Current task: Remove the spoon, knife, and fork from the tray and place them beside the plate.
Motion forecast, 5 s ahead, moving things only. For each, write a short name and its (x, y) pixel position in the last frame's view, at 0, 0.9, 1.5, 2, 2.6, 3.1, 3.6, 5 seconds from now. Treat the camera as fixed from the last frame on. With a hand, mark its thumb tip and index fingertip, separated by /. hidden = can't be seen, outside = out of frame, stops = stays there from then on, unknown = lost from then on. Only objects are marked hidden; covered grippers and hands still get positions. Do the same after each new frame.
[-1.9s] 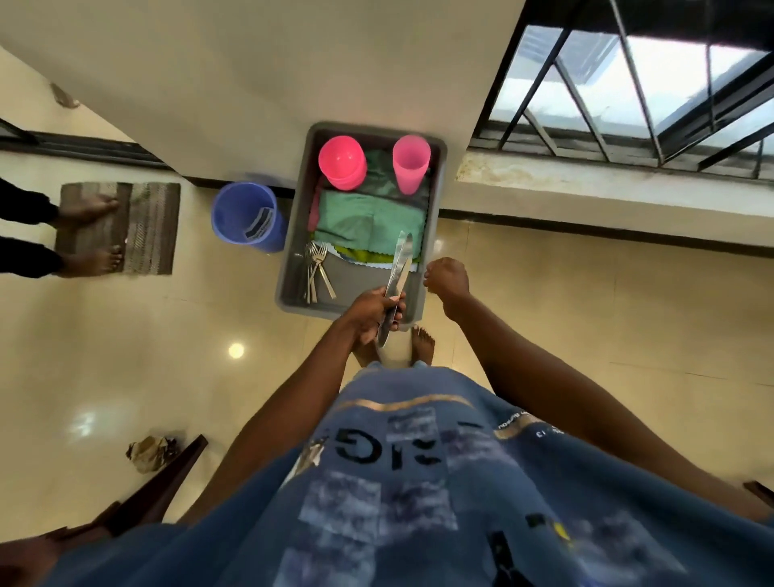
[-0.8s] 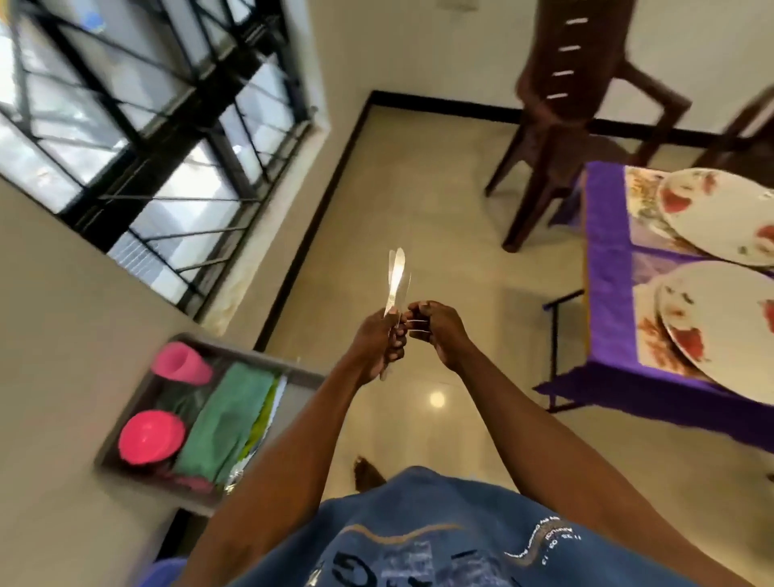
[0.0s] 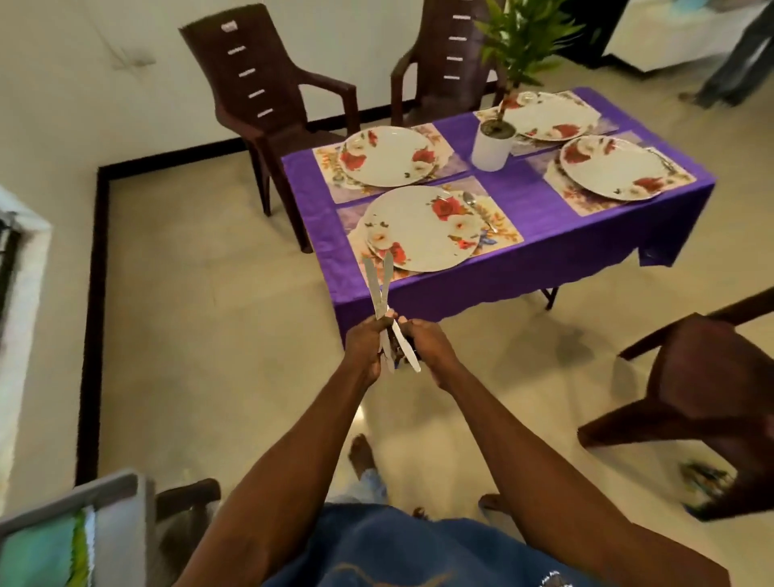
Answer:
bunch of steel table knives: (380, 312) (437, 210) (464, 185) (458, 186) (458, 195) (453, 200) (503, 200) (648, 143)
steel table knife: (399, 335) (478, 224) (490, 211) (487, 210) (490, 210) stops
left hand: (394, 319)/(400, 320) (438, 223)/(443, 226) (472, 195)/(478, 195) (465, 186)/(467, 195) (465, 199)/(464, 204) (461, 205)/(459, 213) (506, 203)/(514, 200) (654, 141)/(656, 145)
right hand: (399, 323)/(393, 338) (481, 227)/(471, 224) (502, 209)/(497, 210) (501, 208)/(500, 210) (501, 209)/(497, 210) (499, 217)/(493, 217) (516, 201)/(509, 202) (682, 151)/(682, 147)

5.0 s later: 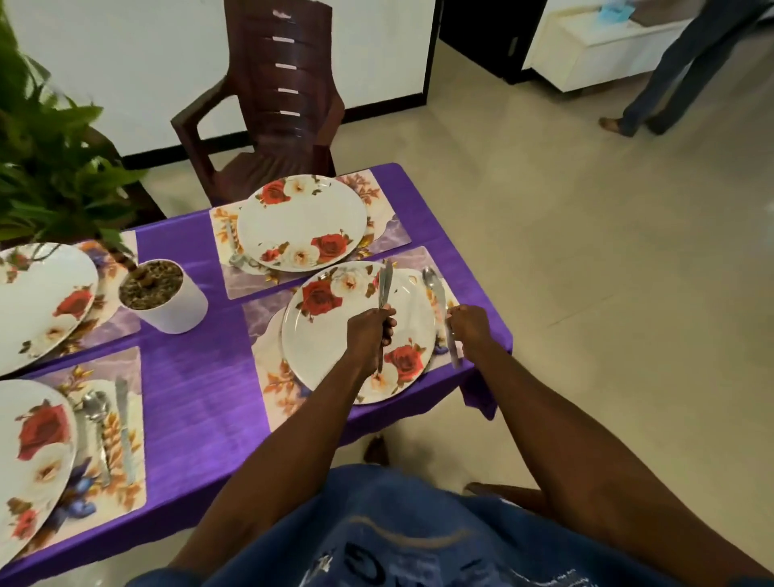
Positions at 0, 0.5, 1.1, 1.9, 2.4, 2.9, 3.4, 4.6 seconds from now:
bunch of steel table knives: (383, 315) (379, 285) (390, 286) (381, 290) (381, 290) (383, 296) (400, 288) (537, 180)
steel table knife: (446, 317) (448, 294) (437, 304) (437, 300) (441, 299) (441, 294) (443, 301) (443, 301)
left hand: (392, 312)/(396, 318) (388, 285)/(390, 288) (399, 286)/(401, 287) (390, 288)/(393, 291) (389, 291)/(394, 292) (390, 295)/(396, 299) (399, 287)/(408, 286) (543, 177)/(540, 181)
right hand: (450, 316)/(445, 314) (453, 289)/(448, 288) (440, 292)/(432, 292) (448, 290)/(441, 290) (456, 288)/(450, 289) (446, 306)/(443, 300) (456, 272)/(446, 273) (539, 175)/(535, 181)

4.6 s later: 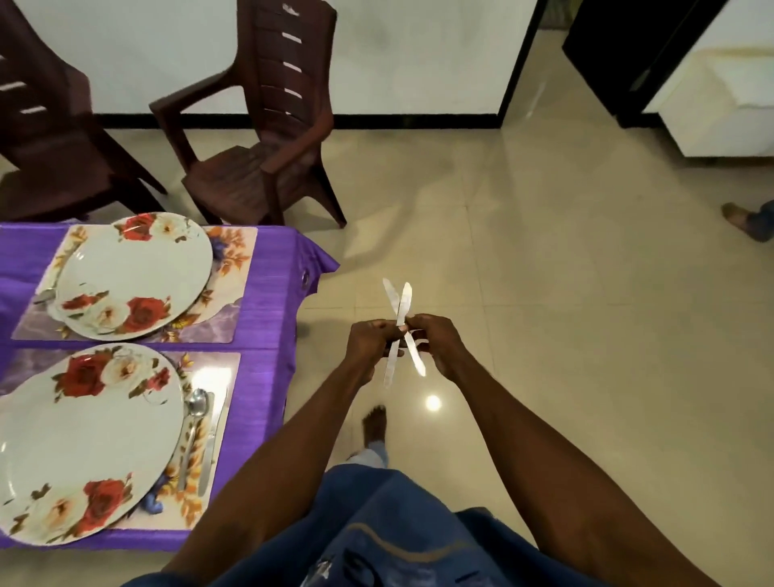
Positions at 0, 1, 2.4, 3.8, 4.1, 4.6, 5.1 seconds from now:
bunch of steel table knives: (398, 330) (254, 168) (121, 242) (105, 232) (112, 236) (124, 245) (135, 242)
steel table knife: (405, 329) (271, 138) (82, 209) (40, 253) (50, 254) (31, 258) (31, 258)
white plate with rose pattern: (133, 276) (133, 276) (133, 276) (133, 276) (133, 276) (133, 276) (154, 265)
left hand: (405, 330)/(404, 332) (257, 169)/(260, 160) (123, 237)/(117, 235) (98, 233)/(95, 241) (105, 237)/(102, 245) (118, 245)/(114, 253) (130, 244)/(125, 251)
right hand: (407, 323)/(400, 328) (278, 154)/(275, 153) (100, 214)/(102, 220) (41, 261)/(52, 267) (48, 266)/(56, 270) (60, 261)/(64, 267) (84, 265)/(80, 272)

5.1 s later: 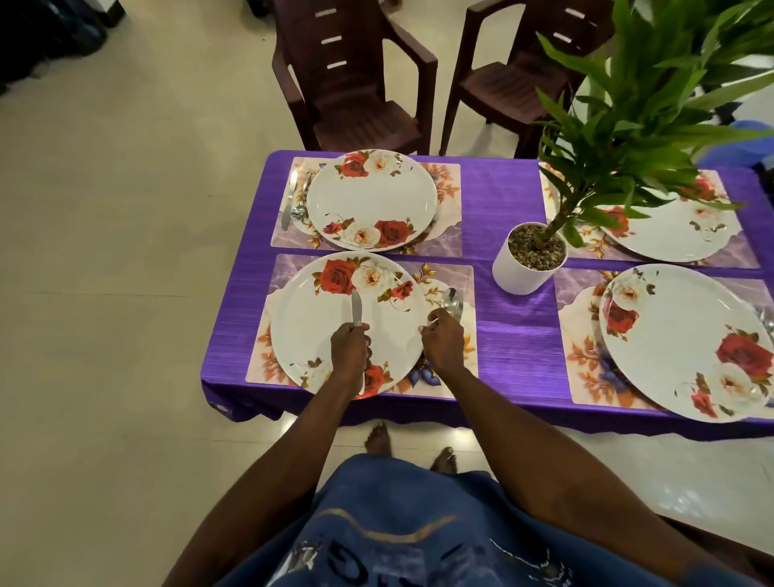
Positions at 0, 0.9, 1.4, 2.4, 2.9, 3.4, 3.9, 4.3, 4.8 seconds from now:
bunch of steel table knives: (359, 336) (359, 342) (359, 342) (362, 338) (363, 334) (369, 332) (465, 334) (671, 361) outside
steel table knife: (460, 310) (460, 310) (460, 310) (453, 324) (459, 320) (460, 321) (456, 330) (452, 336) (452, 336)
left hand: (360, 328)/(368, 326) (360, 333)/(368, 332) (362, 331)/(368, 330) (363, 331)/(372, 329) (363, 325)/(374, 324) (369, 323)/(379, 323) (495, 332)/(486, 335) (684, 355)/(686, 361) (769, 337)/(770, 344)
right hand: (425, 327)/(428, 321) (440, 338)/(441, 326) (435, 337)/(438, 327) (456, 327)/(455, 317) (438, 327)/(447, 319) (441, 331)/(452, 322) (514, 329)/(504, 343) (681, 370)/(671, 370) outside

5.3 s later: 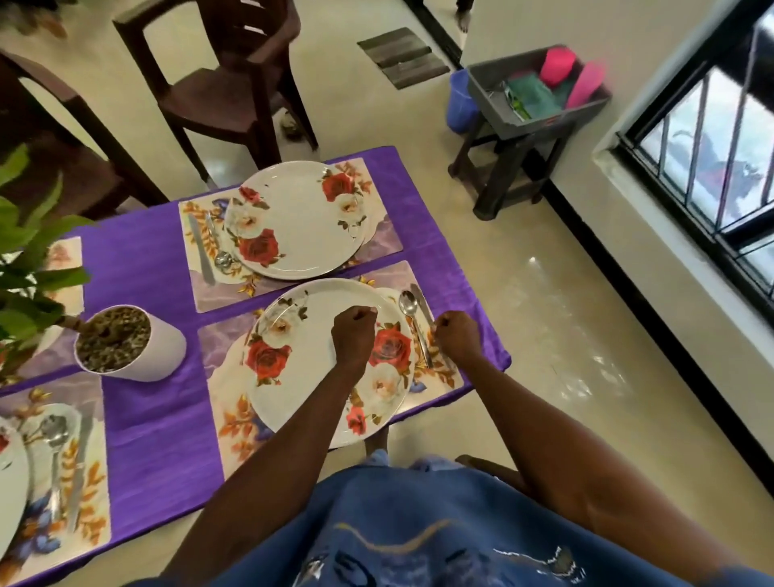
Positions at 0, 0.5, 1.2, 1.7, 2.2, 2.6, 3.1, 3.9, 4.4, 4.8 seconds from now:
bunch of steel forks: (512, 103) (512, 103) (512, 103) (512, 103) (512, 103) (512, 103) (492, 88) (485, 107) (499, 72) (456, 26)
left hand: (372, 310)/(377, 314) (393, 285)/(399, 291) (566, 248)/(560, 259) (556, 196)/(547, 203) (494, 106)/(489, 112) (486, 63)/(483, 68) (498, 67)/(491, 73) (497, 86)/(490, 92) (509, 49)/(514, 49) (462, 2)/outside
right hand: (444, 330)/(437, 333) (452, 297)/(451, 306) (606, 244)/(595, 247) (591, 194)/(583, 199) (545, 105)/(539, 110) (523, 75)/(522, 71) (525, 70)/(521, 71) (514, 94)/(512, 93) (525, 59)/(523, 60) (476, 12)/(475, 9)

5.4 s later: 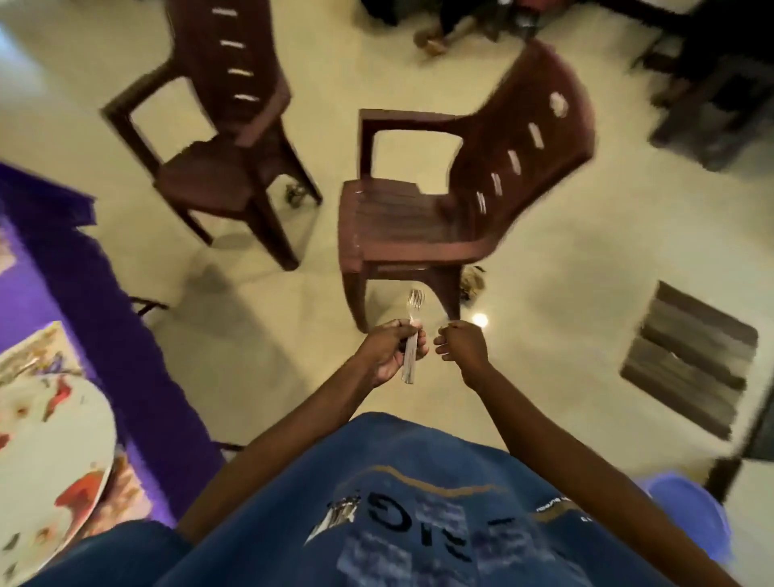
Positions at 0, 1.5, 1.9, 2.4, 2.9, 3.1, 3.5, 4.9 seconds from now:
bunch of steel forks: (412, 335) (121, 417) (56, 491) (103, 553) outside outside outside outside
steel fork: hidden hidden hidden (24, 523) (29, 576) (25, 581) (25, 576) outside
left hand: (415, 332)/(420, 330) (107, 402)/(105, 395) (28, 474)/(25, 470) (53, 541)/(66, 537) outside outside outside outside
right hand: (445, 334)/(438, 336) (106, 372)/(110, 378) (50, 456)/(61, 458) (68, 503)/(78, 493) (65, 551)/(80, 544) (62, 565)/(71, 554) (73, 563)/(75, 557) outside

